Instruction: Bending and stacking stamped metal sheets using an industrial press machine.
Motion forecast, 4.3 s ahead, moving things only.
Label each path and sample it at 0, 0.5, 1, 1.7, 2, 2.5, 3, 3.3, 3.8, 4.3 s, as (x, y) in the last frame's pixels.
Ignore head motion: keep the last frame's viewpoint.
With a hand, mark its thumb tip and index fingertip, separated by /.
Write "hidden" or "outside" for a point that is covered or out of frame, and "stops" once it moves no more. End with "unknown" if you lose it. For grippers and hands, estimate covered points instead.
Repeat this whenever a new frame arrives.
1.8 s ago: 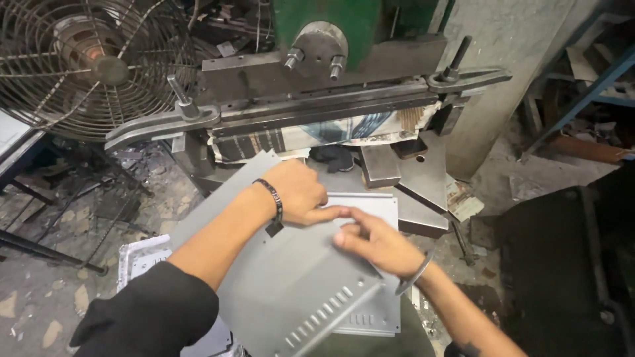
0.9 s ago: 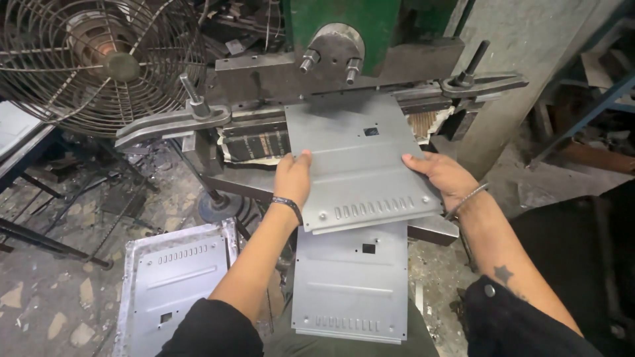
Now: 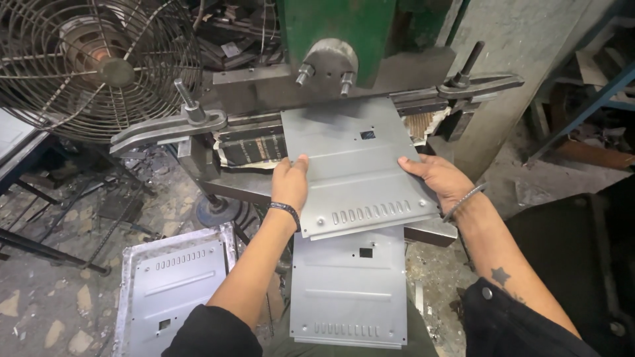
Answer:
stamped grey metal sheet with vents: (355, 166) (351, 173) (350, 264) (356, 262) (350, 267) stops
stamped grey metal sheet with vents: (177, 296) (177, 296) (177, 296) (177, 296) (177, 296) (143, 295) (123, 295) (264, 213) (354, 165) (360, 163)
left hand: (303, 155)/(305, 160) (302, 167)/(305, 162) (309, 258)/(281, 239) (309, 252)/(312, 249) (227, 210)/(231, 213) unknown
right hand: (401, 160)/(393, 163) (397, 175)/(390, 171) (391, 278)/(419, 256) (400, 276)/(401, 268) (408, 244)/(421, 227) (384, 234)/(393, 216) (371, 234)/(364, 228) (369, 192)/(347, 201) (408, 149)/(403, 155) (405, 150)/(409, 155)

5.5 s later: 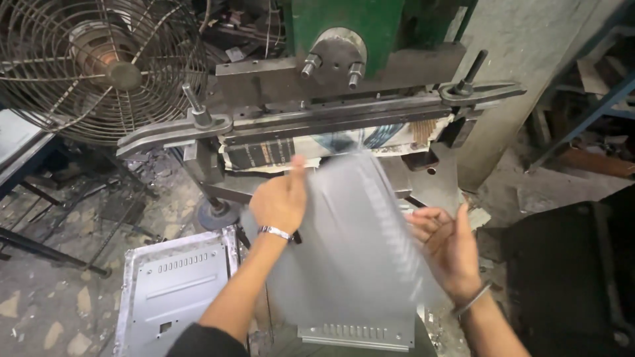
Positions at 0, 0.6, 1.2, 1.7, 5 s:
stamped grey metal sheet with vents: (342, 243) (297, 266) (360, 171) (361, 171) (366, 290)
left hand: (292, 160)/(293, 198) (363, 239)/(333, 243) (307, 160)/(305, 167) (306, 160)/(308, 162) unknown
right hand: (465, 203)/(420, 213) (345, 255)/(340, 252) (412, 163)/(405, 167) (410, 163)/(403, 167) (399, 262)/(392, 256)

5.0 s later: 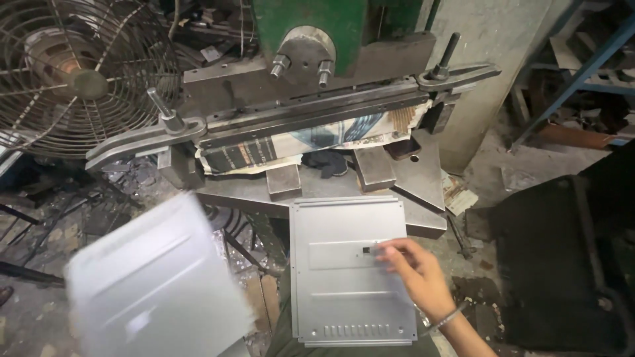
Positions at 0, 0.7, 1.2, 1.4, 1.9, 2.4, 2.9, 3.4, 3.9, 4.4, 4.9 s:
stamped grey metal sheet with vents: hidden (344, 168) (342, 167) (343, 165) (343, 165) (347, 168) (339, 210) (287, 278) (336, 172) (339, 165) (340, 167)
right hand: (391, 251)/(384, 245) (393, 155)/(390, 162) (391, 152)/(390, 159) (391, 152)/(392, 159) (391, 152)/(402, 152) (394, 155)/(392, 160) (437, 193)/(402, 205) (323, 252)/(318, 244) (388, 153)/(380, 160) (387, 144)/(382, 154) (387, 147)/(383, 156)

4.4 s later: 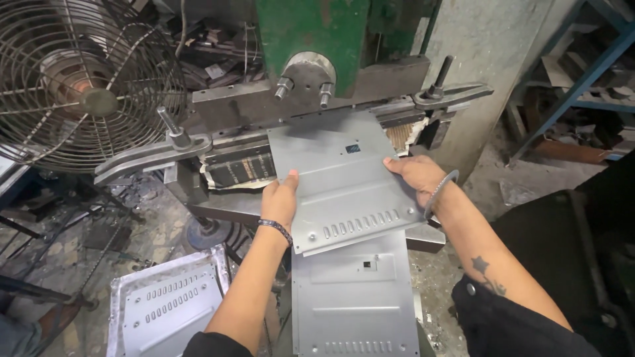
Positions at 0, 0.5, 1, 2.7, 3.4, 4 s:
stamped grey metal sheet with vents: (340, 180) (341, 183) (346, 226) (351, 301) stops
stamped grey metal sheet with vents: (176, 327) (176, 327) (176, 327) (148, 324) (339, 192) (345, 187)
left hand: (293, 172)/(298, 176) (294, 175)/(297, 178) (297, 227)/(296, 221) outside/(119, 338) (289, 169)/(296, 175) (289, 170)/(297, 177)
right hand: (386, 160)/(382, 169) (386, 163)/(382, 171) (394, 226)/(389, 223) (413, 246)/(406, 242) (380, 160)/(383, 166) (380, 163)/(382, 169)

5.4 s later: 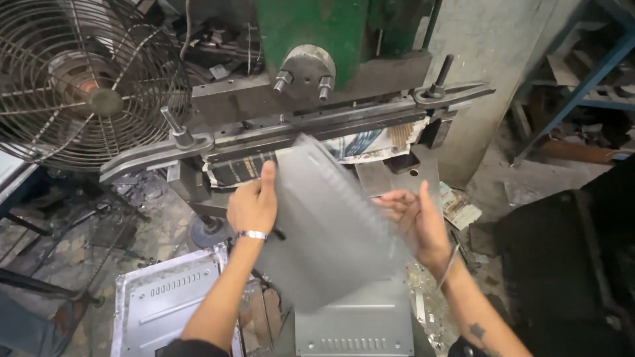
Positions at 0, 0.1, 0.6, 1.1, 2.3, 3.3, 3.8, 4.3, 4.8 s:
stamped grey metal sheet with vents: (327, 226) (290, 261) (312, 221) (333, 181) (333, 203) (349, 296) stops
stamped grey metal sheet with vents: (173, 312) (173, 312) (173, 312) (173, 312) (173, 312) (173, 312) (192, 301) (210, 291) (339, 189)
left hand: (271, 166)/(268, 198) (315, 181)/(293, 198) (331, 210)/(311, 166) (293, 167)/(292, 170) (295, 183)/(292, 180) (158, 279)/(144, 275) unknown
right hand: (425, 183)/(385, 190) (411, 180)/(373, 195) (358, 209)/(353, 213) (382, 164)/(375, 174) (379, 190)/(377, 192) (421, 273)/(444, 258) (430, 256)/(458, 242) (392, 234)/(382, 230) (385, 164)/(386, 169)

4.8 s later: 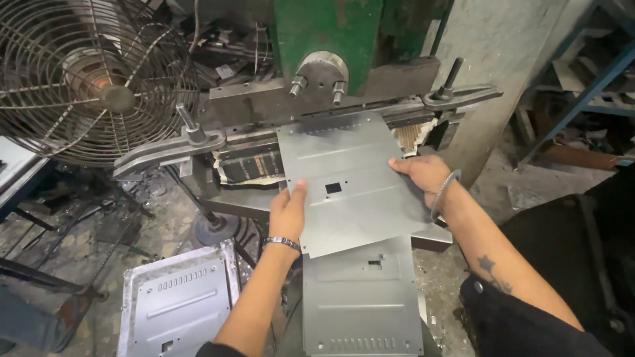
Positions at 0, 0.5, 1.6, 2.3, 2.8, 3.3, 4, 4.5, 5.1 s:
stamped grey metal sheet with vents: (350, 182) (351, 175) (353, 177) (345, 200) (295, 242) (349, 192) (352, 174) (352, 176) (356, 213)
left hand: (301, 181)/(308, 184) (302, 175)/(310, 181) (301, 176)/(310, 182) (287, 191)/(293, 199) (347, 209)/(316, 219) (302, 188)/(304, 186) (303, 162)/(305, 162) (305, 163)/(306, 161) (311, 211)/(304, 203)
right hand: (393, 161)/(393, 166) (391, 154)/(395, 161) (391, 155)/(393, 163) (404, 187)/(386, 195) (343, 259)/(342, 242) (398, 188)/(390, 196) (401, 167)/(398, 176) (400, 168)/(397, 178) (405, 231)/(398, 228)

